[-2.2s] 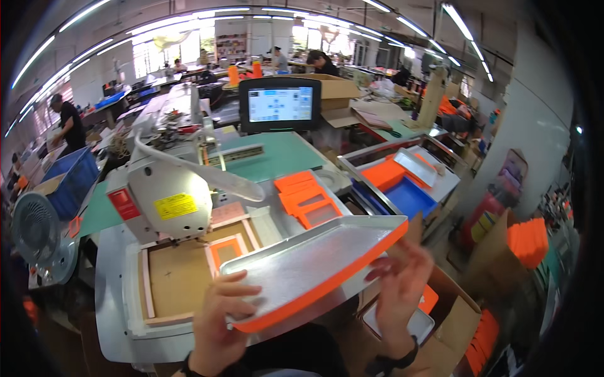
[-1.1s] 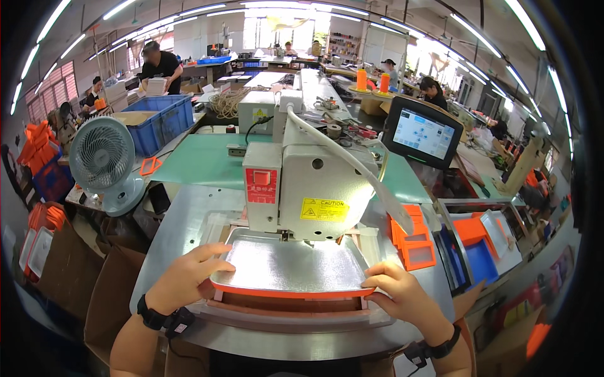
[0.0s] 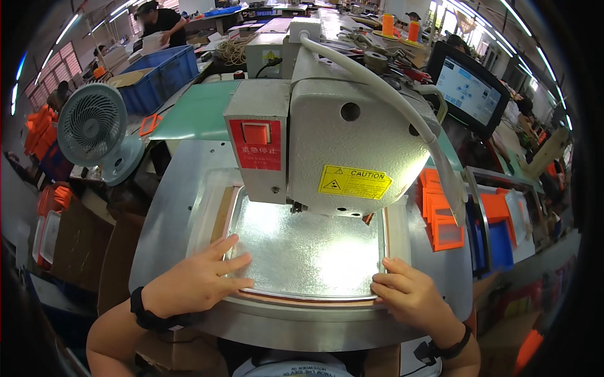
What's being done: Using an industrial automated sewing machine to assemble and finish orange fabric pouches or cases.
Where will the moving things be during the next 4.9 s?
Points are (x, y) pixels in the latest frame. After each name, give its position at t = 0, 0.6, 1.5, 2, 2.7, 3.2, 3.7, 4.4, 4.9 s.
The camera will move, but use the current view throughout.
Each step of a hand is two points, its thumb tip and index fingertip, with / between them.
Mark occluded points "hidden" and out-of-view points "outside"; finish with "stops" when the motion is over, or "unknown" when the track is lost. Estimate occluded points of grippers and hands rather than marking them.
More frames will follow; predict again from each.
silver-lined orange case panel: (307, 251) (315, 248) (325, 243) (317, 244) (311, 246) (309, 245) (305, 246) (301, 247) (282, 246)
left hand: (236, 290)/(247, 285) (284, 262)/(306, 224) (276, 300)/(303, 239) (266, 302)/(293, 240) (292, 300)/(318, 260) (296, 297)/(330, 251) (293, 299)/(326, 254) (289, 300)/(325, 253) (264, 296)/(299, 253)
right hand: (378, 299)/(377, 287) (375, 298)/(377, 286) (388, 233)/(373, 218) (368, 248)/(367, 221) (381, 281)/(383, 224) (383, 285)/(383, 219) (379, 289)/(381, 222) (377, 289)/(380, 224) (354, 288)/(359, 224)

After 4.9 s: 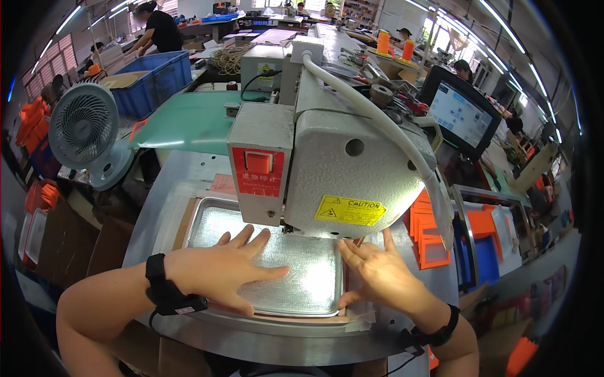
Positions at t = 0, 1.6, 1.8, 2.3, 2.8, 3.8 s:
silver-lined orange case panel: (267, 264) (316, 254) (312, 253) (301, 249) (292, 259) (250, 266)
left hand: (249, 313)/(284, 272) (287, 263)/(288, 234) (287, 263)/(287, 230) (284, 293)/(292, 229) (230, 236)/(222, 201) (237, 345)/(189, 279)
right hand: (339, 305)/(344, 243) (368, 253)/(365, 220) (360, 255)/(354, 212) (364, 283)/(363, 226) (360, 280)/(368, 257) (324, 262)/(331, 254)

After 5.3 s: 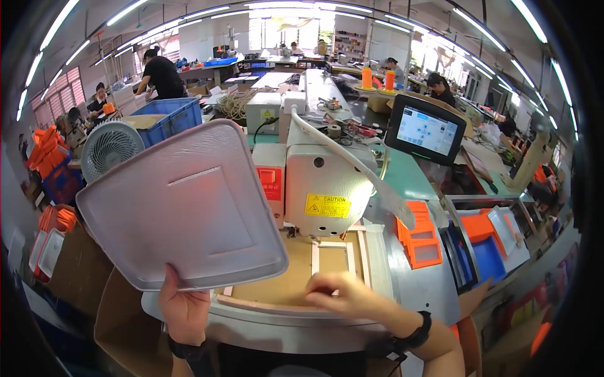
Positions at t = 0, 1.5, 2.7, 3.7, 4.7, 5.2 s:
silver-lined orange case panel: (184, 209) (153, 309) hidden hidden hidden hidden
orange window frame piece: (425, 253) (425, 253) (425, 253) (424, 252) (337, 271) (334, 268)
left hand: (164, 265)/(171, 249) (139, 317)/(130, 315) (256, 280)/(264, 247) (292, 282)/(298, 242) (295, 298)/(313, 269) (304, 297)/(319, 266)
right hand: (308, 298)/(305, 293) (361, 324)/(345, 315) (436, 282)/(440, 271) (429, 257)/(442, 248) (342, 254)/(349, 250) (342, 258)/(341, 246)

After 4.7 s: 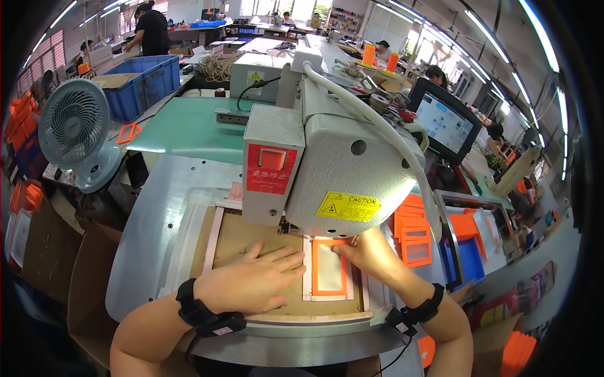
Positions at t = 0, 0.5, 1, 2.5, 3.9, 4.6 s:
silver-lined orange case panel: (396, 364) (396, 364) (396, 364) (396, 364) (410, 363) (392, 363)
left hand: (282, 300)/(303, 266) (293, 299)/(311, 263) (300, 295)/(314, 261) (304, 293)/(315, 260) (284, 306)/(300, 272) outside
right hand: (335, 248)/(342, 243) (334, 252)/(334, 239) (333, 253)/(334, 244) (344, 290)/(345, 245) outside/(438, 375) (445, 352)/(437, 335)

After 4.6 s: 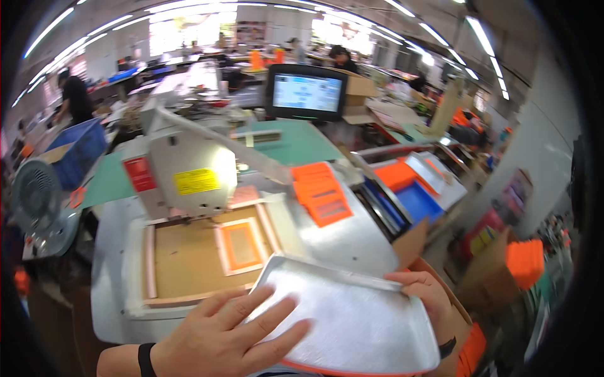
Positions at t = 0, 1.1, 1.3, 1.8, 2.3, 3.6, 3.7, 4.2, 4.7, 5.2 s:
silver-lined orange case panel: (347, 319) (206, 249) (208, 251) (213, 257) (217, 258) (214, 257) (214, 257) (223, 253) (216, 254) (213, 257)
left hand: (270, 344)/(299, 327) (165, 291)/(168, 275) (175, 298)/(180, 280) (181, 304)/(188, 288) (194, 303)/(190, 270) (199, 302)/(193, 245) (199, 303)/(193, 246) (207, 304)/(201, 242) (223, 302)/(230, 255) (225, 306)/(233, 258)
right hand: (405, 292)/(388, 279) (293, 264)/(273, 252) (293, 273)/(272, 255) (291, 285)/(274, 264) (285, 285)/(274, 265) (274, 228)/(264, 230) (272, 233)/(267, 229) (283, 270)/(270, 225) (287, 271)/(269, 220) (288, 274)/(269, 224)

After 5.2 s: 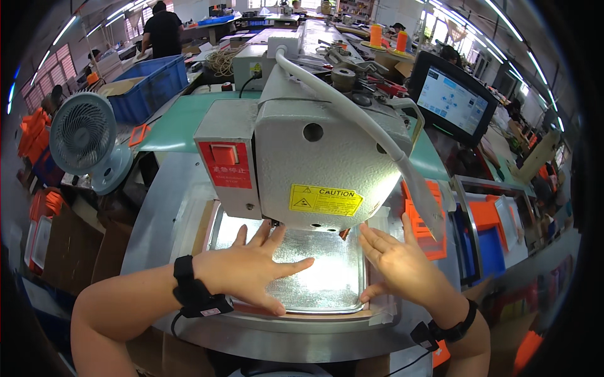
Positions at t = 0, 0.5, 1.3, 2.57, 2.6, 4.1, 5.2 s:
silver-lined orange case panel: (289, 262) (287, 263) (261, 261) (310, 248) (310, 248) (288, 252) (160, 252)
left hand: (282, 318)/(308, 263) (283, 317)/(306, 264) (253, 315)/(278, 263) (270, 256)/(276, 225) (272, 257)/(277, 227) (217, 232)/(221, 201) (152, 296)/(144, 271)
right hand: (362, 302)/(364, 238) (359, 300)/(363, 238) (334, 302)/(341, 242) (349, 244)/(344, 193) (350, 244)/(344, 192) (361, 276)/(364, 254) (303, 276)/(292, 255)

